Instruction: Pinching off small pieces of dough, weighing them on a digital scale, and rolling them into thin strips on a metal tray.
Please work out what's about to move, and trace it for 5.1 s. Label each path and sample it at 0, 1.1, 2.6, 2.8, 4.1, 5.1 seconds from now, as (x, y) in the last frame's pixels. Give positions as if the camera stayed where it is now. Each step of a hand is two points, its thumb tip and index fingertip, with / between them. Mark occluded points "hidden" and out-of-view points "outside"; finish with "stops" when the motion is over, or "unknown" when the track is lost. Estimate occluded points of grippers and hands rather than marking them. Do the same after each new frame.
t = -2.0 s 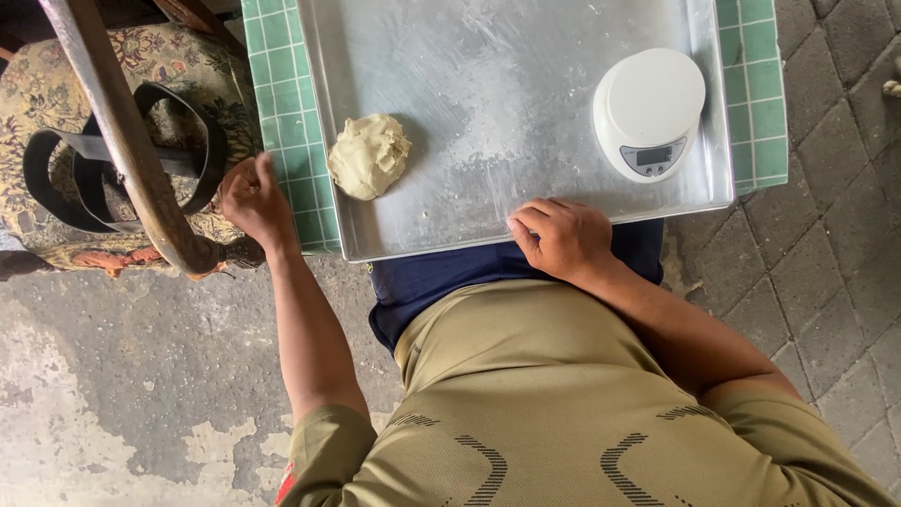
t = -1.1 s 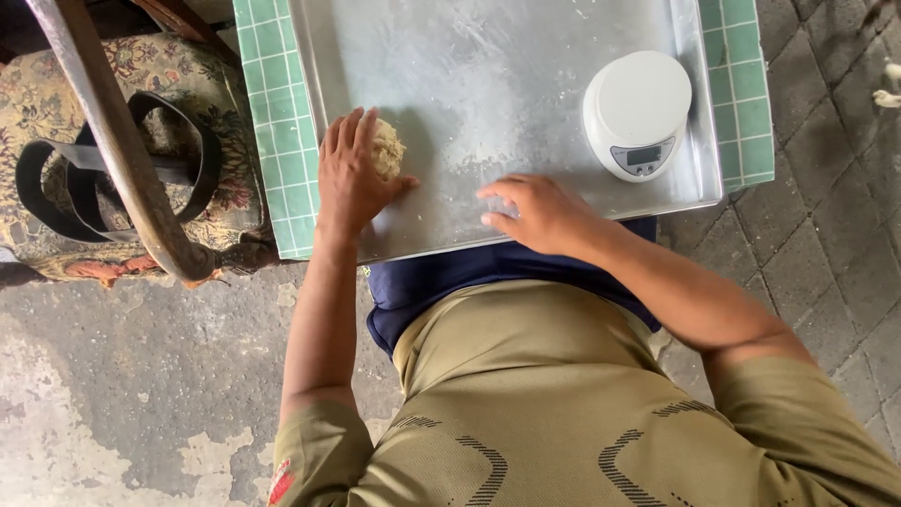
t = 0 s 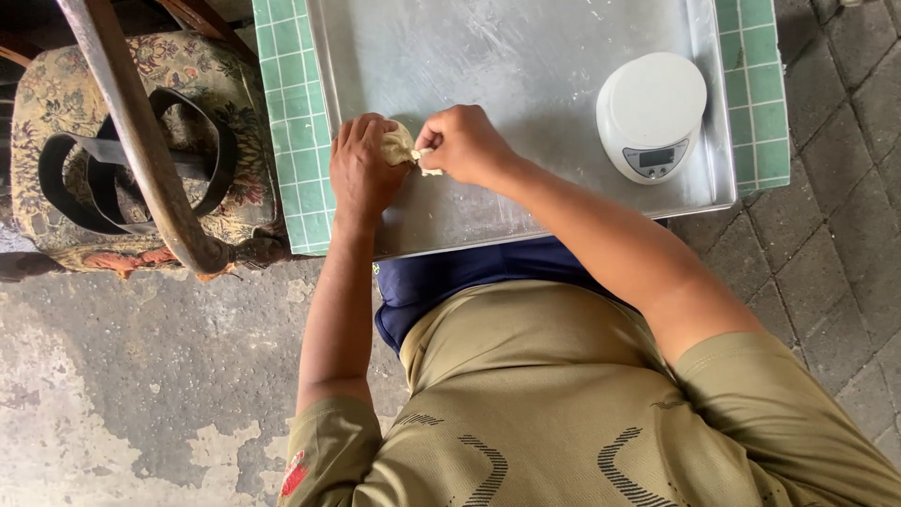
small piece of dough: (427, 159) (526, 196) (507, 197) (505, 201) (671, 134) (664, 106)
small scrap of dough: hidden hidden hidden hidden (433, 186) (497, 212)
left hand: (407, 164)/(392, 132) (407, 123)/(372, 93) (508, 207)/(503, 190) (508, 205)/(507, 197) (442, 191)/(433, 182) (508, 216)/(505, 201)
right hand: (426, 159)/(423, 153) (529, 186)/(525, 171) (509, 203)/(513, 177) (509, 200)/(510, 188) (641, 115)/(645, 119) (507, 207)/(507, 199)

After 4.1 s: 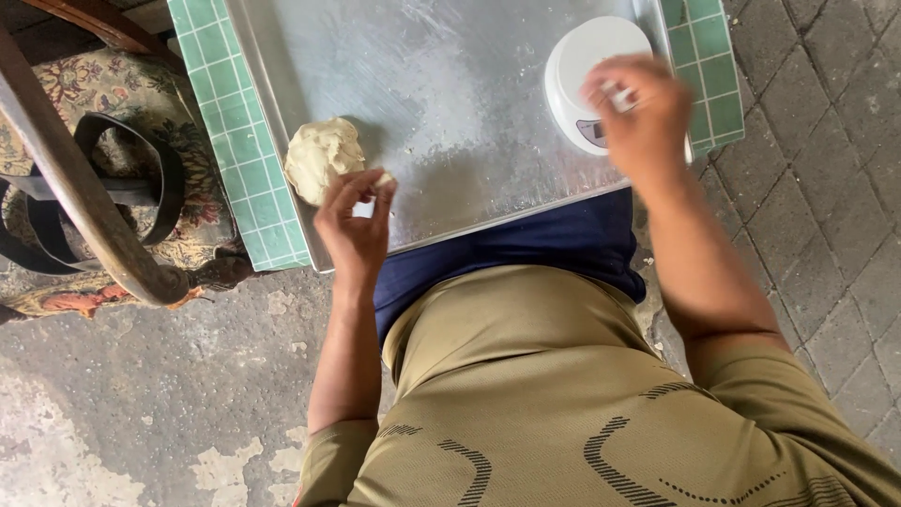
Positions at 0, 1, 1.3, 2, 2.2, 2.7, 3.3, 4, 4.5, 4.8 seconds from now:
small piece of dough: (617, 96) (606, 67) (606, 67) (606, 67) (606, 67) (606, 67) (606, 67) (606, 67) (605, 67) (608, 60)
small scrap of dough: (383, 180) (453, 199) (459, 201) (430, 194) (434, 195) (442, 194) (460, 209) (439, 202) hidden hidden
left hand: (393, 184)/(382, 175) (464, 202)/(459, 187) (467, 204)/(463, 194) (434, 198)/(433, 190) (437, 199)/(435, 189) (444, 201)/(442, 192) (468, 211)/(466, 200) (445, 200)/(443, 196) (324, 144)/(319, 136) (335, 154)/(324, 133)
right hand: (585, 79)/(589, 83) (463, 192)/(461, 184) (469, 195)/(469, 185) (630, 69)/(611, 62) (620, 73)/(615, 53) (553, 111)/(551, 97) (469, 205)/(469, 191) (498, 178)/(497, 173) (599, 81)/(608, 58) (606, 64)/(609, 52)

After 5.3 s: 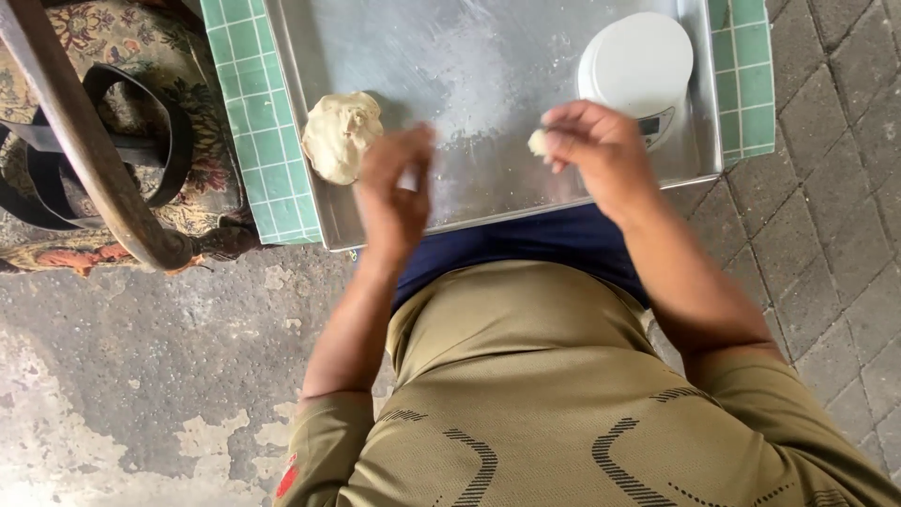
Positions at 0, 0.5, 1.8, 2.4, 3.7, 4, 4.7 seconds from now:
small piece of dough: (539, 142) (507, 171) hidden hidden hidden hidden hidden
left hand: (433, 150)/(436, 146) (515, 182)/(496, 138) (502, 170)/(528, 170) (499, 170)/(515, 153) (504, 155)/(526, 172) (492, 155)/(520, 183) (402, 130)/(361, 83)
right hand: (546, 139)/(547, 118) (515, 164)/(508, 158) (484, 182)/(488, 158) (499, 193)/(486, 135) (492, 169)/(479, 126) (487, 186)/(473, 134) (397, 77)/outside

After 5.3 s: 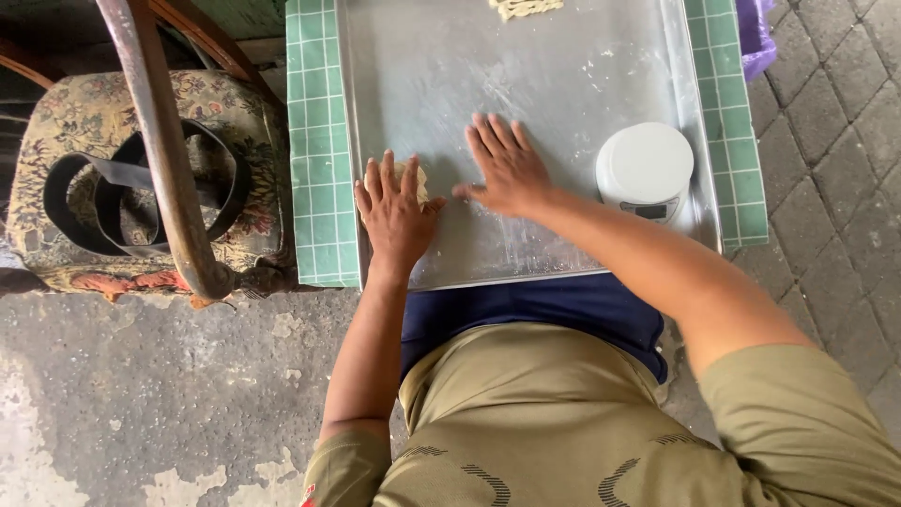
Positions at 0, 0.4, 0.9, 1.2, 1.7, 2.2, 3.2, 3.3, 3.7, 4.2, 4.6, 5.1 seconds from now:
small piece of dough: hidden hidden hidden hidden (499, 159) (501, 147) (512, 174) (511, 174) (513, 178) (516, 188) stops
left hand: (444, 200)/(415, 159) (443, 199)/(416, 160) (444, 202)/(407, 153) (444, 192)/(367, 149) (491, 209)/(476, 163) (502, 192)/(495, 152) (503, 215)/(498, 175) (506, 218)/(499, 176) (496, 221)/(485, 179) (511, 231)/(507, 188) (510, 234)/(504, 192) (485, 220)/(486, 183)
right hand: (451, 195)/(471, 129) (471, 235)/(485, 171) (457, 190)/(465, 142) (450, 172)/(460, 123) (506, 186)/(506, 151) (507, 178)/(505, 142) (530, 210)/(520, 170) (532, 211)/(523, 170) (540, 211)/(538, 172) (534, 227)/(524, 187) (532, 226)/(529, 188) (535, 224)/(537, 186)

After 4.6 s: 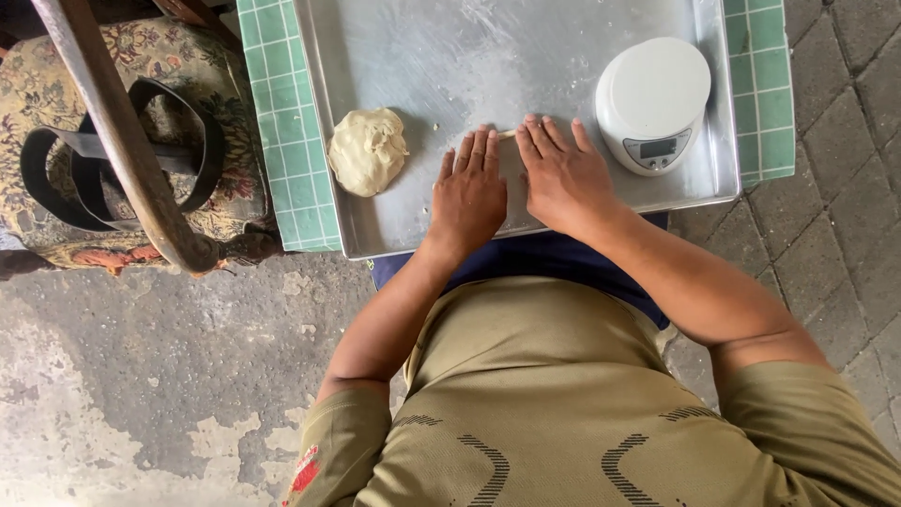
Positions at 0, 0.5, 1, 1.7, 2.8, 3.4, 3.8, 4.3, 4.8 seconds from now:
small piece of dough: (507, 134) (502, 138) (501, 137) (506, 142) (512, 146) (513, 160) (522, 162) (522, 167) (514, 172)
left hand: (502, 183)/(493, 136) (472, 170)/(471, 127) (500, 177)/(494, 135) (506, 189)/(492, 142) (484, 166)/(482, 163) (500, 168)/(507, 148) (514, 148)/(522, 144) (511, 156)/(509, 159) (503, 186)/(499, 182)
right hand: (523, 174)/(520, 129) (525, 172)/(527, 127) (524, 178)/(509, 129) (528, 188)/(520, 135) (539, 155)/(542, 151) (507, 183)/(512, 167) (521, 175)/(534, 168) (528, 181)/(535, 173) (519, 196)/(530, 177)

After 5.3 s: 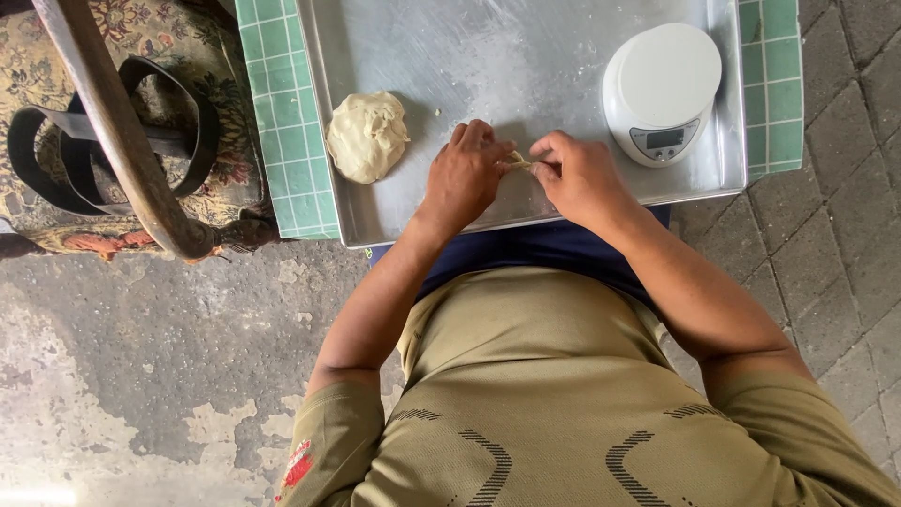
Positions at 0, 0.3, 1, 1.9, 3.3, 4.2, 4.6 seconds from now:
small piece of dough: (518, 162) (511, 164) (513, 172) (517, 176) (518, 187) (534, 169) outside
left hand: (505, 166)/(509, 153) (505, 167)/(508, 150) (499, 172)/(496, 167) (503, 183)/(505, 174) (511, 196)/(510, 187) (519, 175)/(523, 159) outside
right hand: (536, 165)/(532, 155) (534, 162)/(533, 163) (533, 173)/(533, 175) (538, 172)/(541, 171) (530, 199)/(539, 189) (532, 173)/(528, 152) outside

